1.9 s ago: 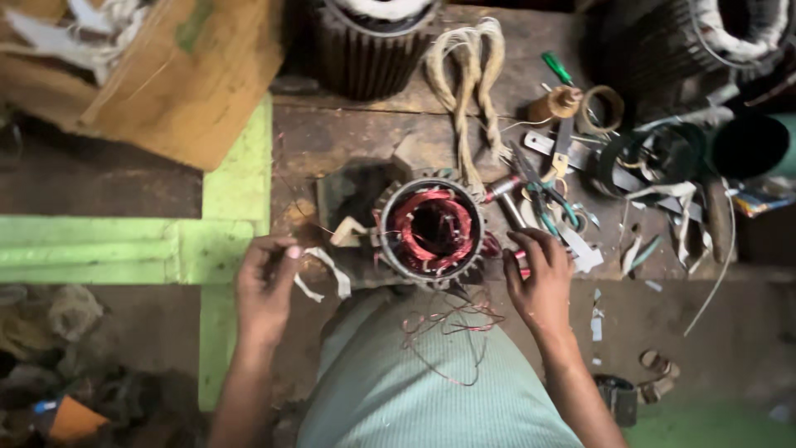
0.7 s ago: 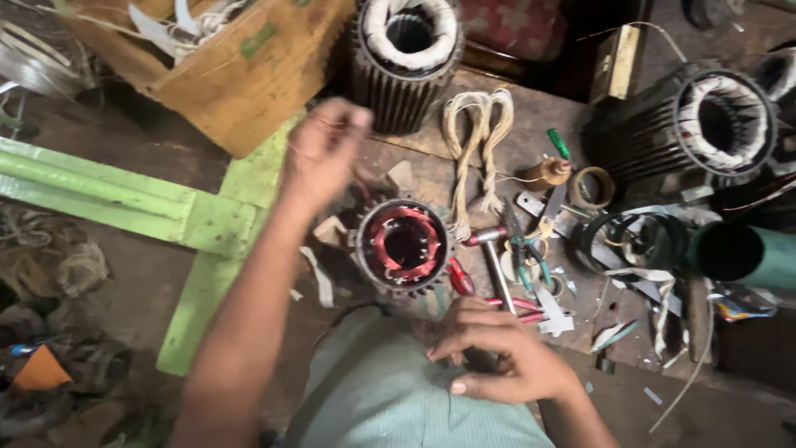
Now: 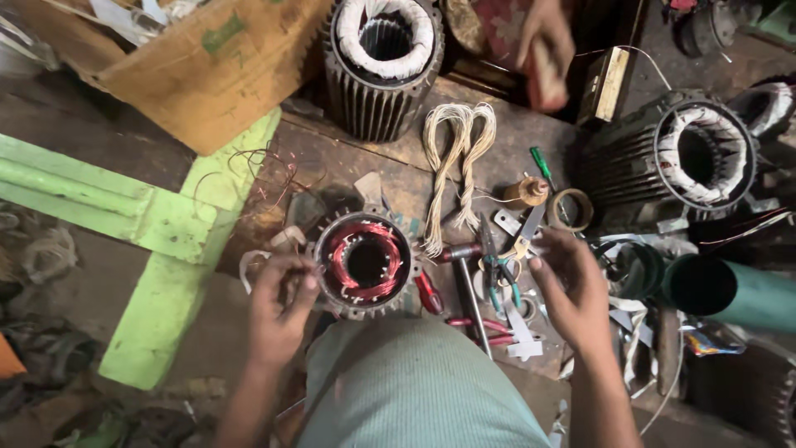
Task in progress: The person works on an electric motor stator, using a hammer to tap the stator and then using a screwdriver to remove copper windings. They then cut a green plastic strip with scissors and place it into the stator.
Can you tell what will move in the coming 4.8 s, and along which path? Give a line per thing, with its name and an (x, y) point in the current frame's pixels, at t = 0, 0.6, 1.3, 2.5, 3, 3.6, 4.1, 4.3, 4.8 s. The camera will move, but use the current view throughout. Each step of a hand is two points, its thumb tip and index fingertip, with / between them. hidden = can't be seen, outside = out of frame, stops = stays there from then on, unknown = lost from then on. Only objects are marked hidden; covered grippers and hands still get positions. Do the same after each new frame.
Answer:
red micrometer case: (544, 77) (515, 141) (527, 150) stops
metal micrometer: hidden hidden (512, 139) (556, 142) (565, 213) (505, 203) stops
left hand: (313, 279)/(308, 268) (492, 293)/(535, 233) (495, 189)/(488, 186) (485, 201)/(470, 196) stops
right hand: (534, 264)/(544, 236) (490, 156)/(531, 120) (506, 158)/(508, 129) (549, 153)/(557, 128) (577, 210)/(595, 197) (542, 185)/(530, 177) (554, 185)/(544, 167) stops

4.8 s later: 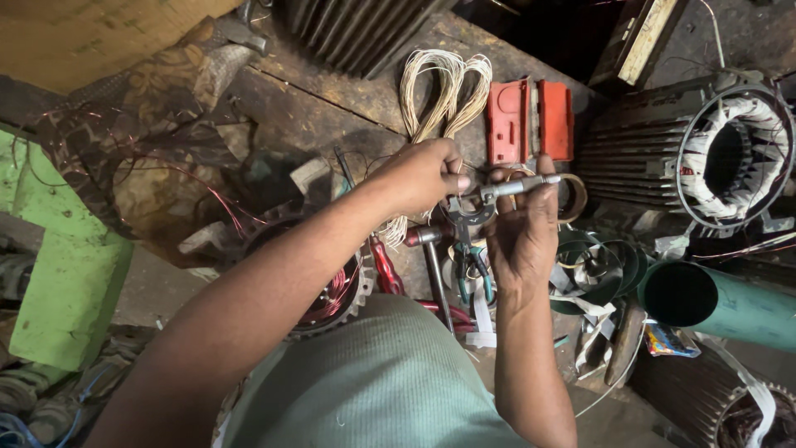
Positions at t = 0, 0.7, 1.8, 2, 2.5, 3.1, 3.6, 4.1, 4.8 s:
metal micrometer: (490, 197) (488, 197) (486, 200) (486, 198) (512, 186) (530, 109) (508, 127) stops
left hand: (468, 184)/(452, 175) (467, 183)/(452, 177) (463, 183)/(448, 177) (463, 181)/(449, 174) (458, 121)/(449, 137) (293, 438)/(313, 376) (157, 375)/(161, 358) (225, 377)/(214, 361) (260, 314)/(256, 311)
right hand: (553, 188)/(542, 156) (554, 188)/(541, 157) (550, 193)/(539, 178) (542, 192)/(538, 178) (566, 176)/(577, 152) (535, 119)/(557, 123) (572, 113)/(575, 101) (451, 257)/(445, 240) (313, 340)/(314, 297)

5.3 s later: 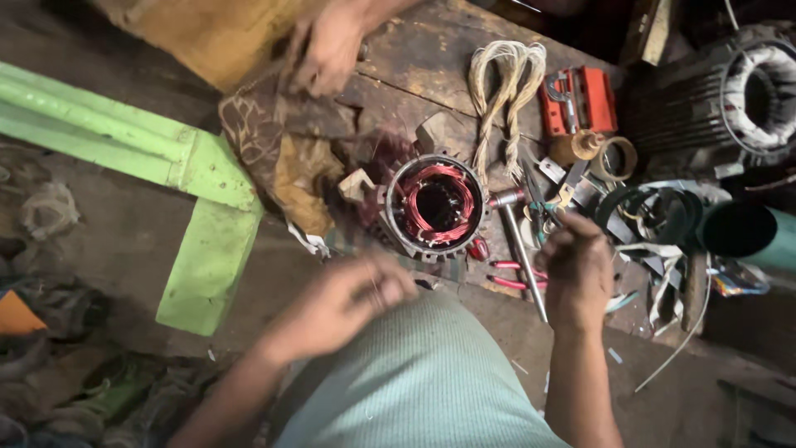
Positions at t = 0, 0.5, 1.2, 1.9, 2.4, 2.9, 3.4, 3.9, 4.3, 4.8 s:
small stator with copper windings: (434, 205) (437, 207) (440, 211) (440, 215) (431, 211) (415, 219) (440, 219) (435, 214) stops
tangle of thin copper wire: (367, 143) (367, 143) (367, 143) (367, 143) (367, 143) (367, 143) (367, 143) (367, 143) (389, 147) (419, 152)
left hand: (401, 292)/(408, 288) (403, 221)/(397, 215) (407, 221)/(409, 213) (416, 228)/(407, 209) (430, 225)/(428, 210) (395, 228)/(395, 214) (422, 220)/(423, 207) (389, 235)/(396, 208) (442, 269)/(437, 219) (425, 392)/(450, 370)
right hand: (600, 240)/(569, 220) (474, 211)/(483, 202) (468, 221)/(469, 221) (473, 210)/(471, 215) (464, 199)/(474, 208) (430, 205)/(443, 217) (467, 207)/(475, 214) (462, 261)/(462, 222) (493, 267)/(479, 255) (475, 222)/(493, 179)

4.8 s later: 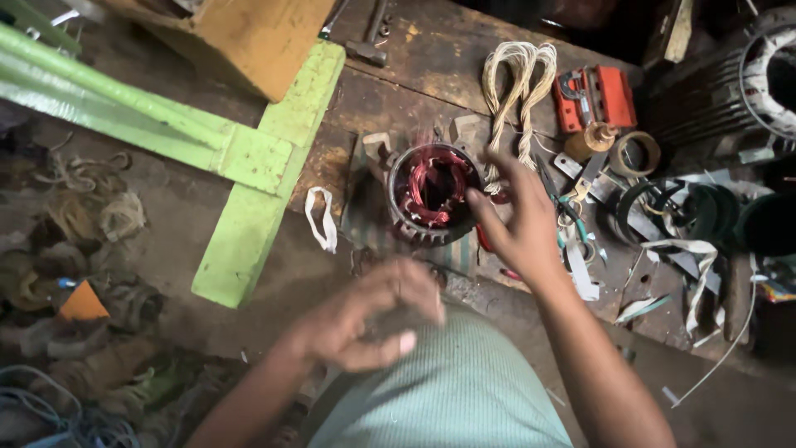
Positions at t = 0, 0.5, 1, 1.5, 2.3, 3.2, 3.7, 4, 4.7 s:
long green plastic strip: (659, 214) (659, 214) (659, 214) (659, 214) (659, 214) (659, 214) (682, 196) (655, 192) (469, 229)
tangle of thin copper wire: (426, 114) (443, 122) (434, 205) (425, 277) (396, 274) (396, 274) (396, 274) hidden hidden
left hand: (414, 343)/(437, 321) (458, 169)/(444, 118) (344, 173)/(337, 159) (406, 329)/(421, 316) (409, 197)/(410, 188) (442, 231)/(458, 185) (421, 235)/(469, 223) (475, 149)/(463, 131) (442, 230)/(433, 185)
right hand: (476, 197)/(492, 155) (454, 150)/(458, 133) (557, 129)/(564, 110) (483, 295)/(456, 286) (460, 219)/(462, 213) (551, 239)/(563, 225) (666, 225)/(676, 222) (670, 233)/(682, 221) (511, 245)/(511, 219)

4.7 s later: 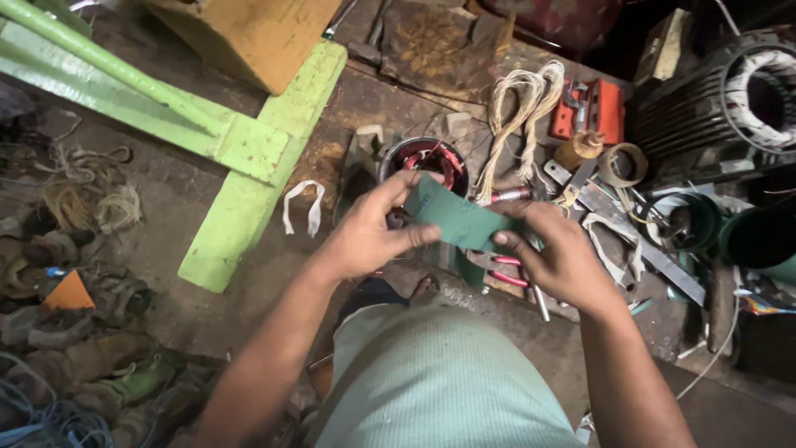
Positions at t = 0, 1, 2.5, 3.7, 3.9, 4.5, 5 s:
long green plastic strip: (458, 221) (607, 298) (714, 333) (698, 215) (679, 191) (625, 197) (641, 199)
large brass-handled scissors: (571, 193) (571, 193) (571, 193) (571, 193) (571, 193) (555, 221) (595, 255)
left hand: (431, 219)/(425, 177) (542, 299)/(529, 283) (624, 279)/(615, 291) (676, 187)/(652, 190) (598, 148)/(587, 175) (584, 172)/(585, 181) (605, 171)/(611, 181)
right hand: (498, 239)/(499, 213) (578, 310)/(582, 273) (688, 324)/(696, 350) (640, 233)/(656, 253) (556, 241)/(582, 226) (539, 208)/(546, 201) (585, 242)/(572, 251)

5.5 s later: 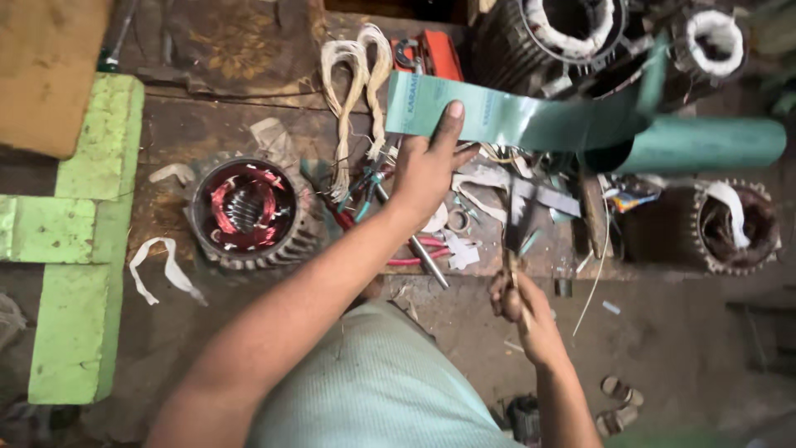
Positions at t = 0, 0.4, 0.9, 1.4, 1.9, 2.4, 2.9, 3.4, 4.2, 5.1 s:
long green plastic strip: (516, 119) (517, 151) (525, 157) (570, 264) hidden hidden hidden hidden hidden hidden
short green plastic piece: hidden hidden hidden (459, 188) (435, 215) (394, 260) (367, 286) (375, 307) (429, 235) (476, 213)
large brass-handled scissors: (514, 249) (509, 206) (498, 192) (545, 194) (506, 224) (465, 285) (451, 296) (453, 297) (482, 241) (539, 243)
left hand: (456, 102)/(471, 109) (462, 138)/(478, 142) (454, 133)/(465, 144) (472, 198)/(480, 206) (416, 170)/(439, 171) (429, 258)/(437, 244) (417, 276)/(424, 271) (429, 296)/(439, 290) (434, 192)/(441, 189) (461, 221)/(449, 227)
right hand: (512, 295)/(497, 293) (499, 254)/(467, 258) (484, 226)/(467, 246) (486, 235)/(487, 233) (462, 259)/(462, 263) (472, 343)/(489, 299) (470, 343)/(498, 309) (460, 337)/(495, 306) (432, 292)/(440, 271) (468, 280)/(473, 263)

